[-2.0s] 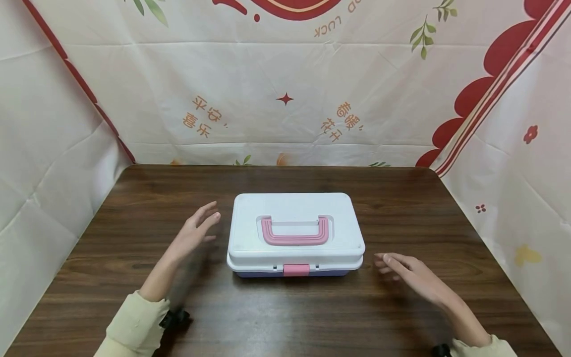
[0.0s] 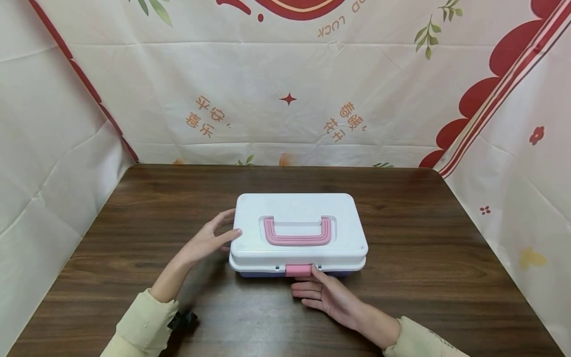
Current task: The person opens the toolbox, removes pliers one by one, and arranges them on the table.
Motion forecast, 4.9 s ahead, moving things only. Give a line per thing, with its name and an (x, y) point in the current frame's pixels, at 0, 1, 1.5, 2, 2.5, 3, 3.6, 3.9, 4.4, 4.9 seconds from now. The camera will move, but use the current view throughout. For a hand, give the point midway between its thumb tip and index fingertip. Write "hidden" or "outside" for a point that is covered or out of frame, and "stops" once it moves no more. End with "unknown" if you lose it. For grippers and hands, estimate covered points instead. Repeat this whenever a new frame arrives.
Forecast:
white and blue toolbox: (298, 236) (298, 236) (298, 236) (299, 236) (298, 236) (299, 236) (298, 234) (299, 234) (299, 230) (298, 220)
left hand: (250, 219) (249, 220) (250, 220) (250, 220) (248, 218) (254, 243) (253, 230) (251, 237) (248, 201) (248, 171)
right hand: (314, 273) (312, 274) (311, 282) (316, 295) (320, 295) (362, 244) (366, 241) (369, 240) (373, 205) (367, 172)

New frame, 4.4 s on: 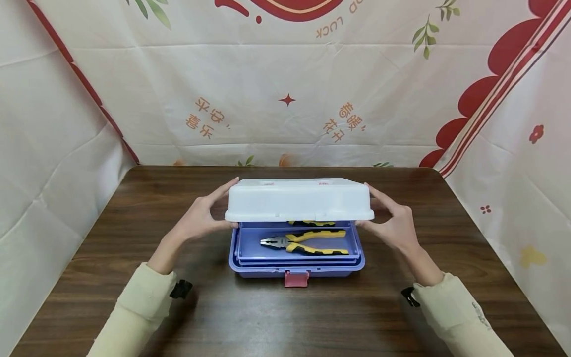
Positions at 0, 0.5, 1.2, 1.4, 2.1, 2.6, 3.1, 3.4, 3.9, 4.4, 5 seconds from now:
white and blue toolbox: (298, 230) (297, 220) (296, 211) stops
left hand: (247, 202) (247, 172) (248, 165) (249, 169) (251, 178) (251, 181) (251, 181) (245, 177) (250, 205) (252, 217) (254, 220)
right hand: (372, 205) (366, 172) (354, 165) (354, 168) (348, 178) (350, 183) (350, 183) (357, 162) (338, 134) (311, 136) (302, 145)

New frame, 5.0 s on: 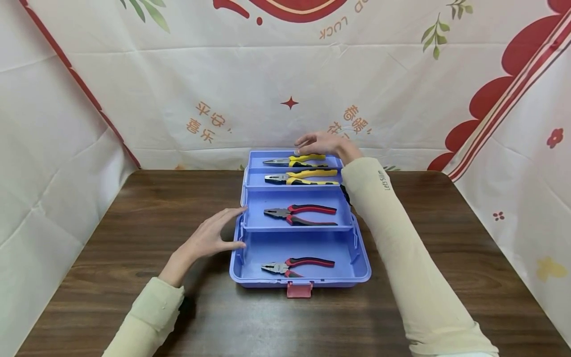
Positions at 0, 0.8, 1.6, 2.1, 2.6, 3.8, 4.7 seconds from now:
yellow needle-nose pliers: (297, 162) (298, 162) (300, 163) (308, 151) (319, 134) (361, 168) (385, 213)
right hand: (304, 149) (301, 159) (301, 160) (309, 146) (322, 127) (369, 155) (388, 200)

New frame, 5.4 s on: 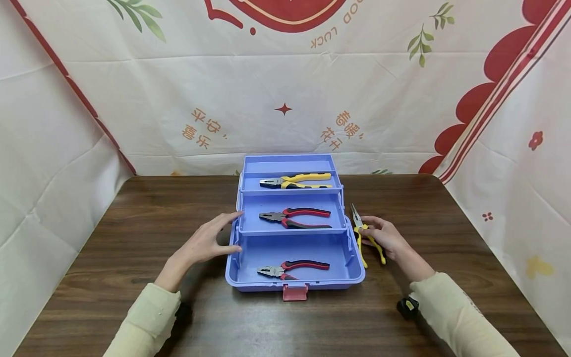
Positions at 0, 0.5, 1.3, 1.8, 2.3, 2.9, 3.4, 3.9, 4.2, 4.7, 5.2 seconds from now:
yellow needle-nose pliers: (365, 235) (368, 240) (368, 260) stops
right hand: (369, 225) (374, 230) (373, 188) (335, 165) (303, 168) (295, 175) (293, 181) (293, 182) (292, 183) (292, 181) (296, 167)

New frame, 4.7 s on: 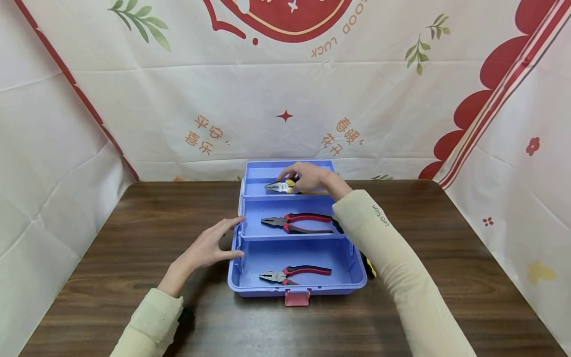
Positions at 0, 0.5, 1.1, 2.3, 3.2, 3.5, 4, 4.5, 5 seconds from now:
yellow combination pliers: (297, 186) (300, 177) (309, 160) (360, 154) (388, 195) (392, 207) (392, 226) (394, 235) (390, 239)
right hand: (294, 186) (297, 172) (309, 152) (370, 139) (396, 181) (399, 195) (396, 213) (395, 223) (390, 225)

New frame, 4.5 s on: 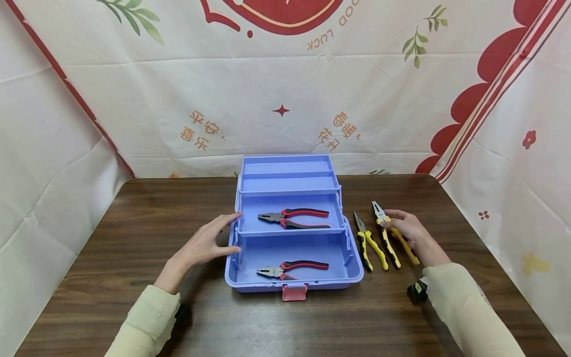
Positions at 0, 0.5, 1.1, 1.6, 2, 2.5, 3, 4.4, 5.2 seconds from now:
right hand: (392, 218) (387, 220) (393, 223) (380, 199) (345, 189) (309, 199) (297, 209) (294, 220) (292, 215)

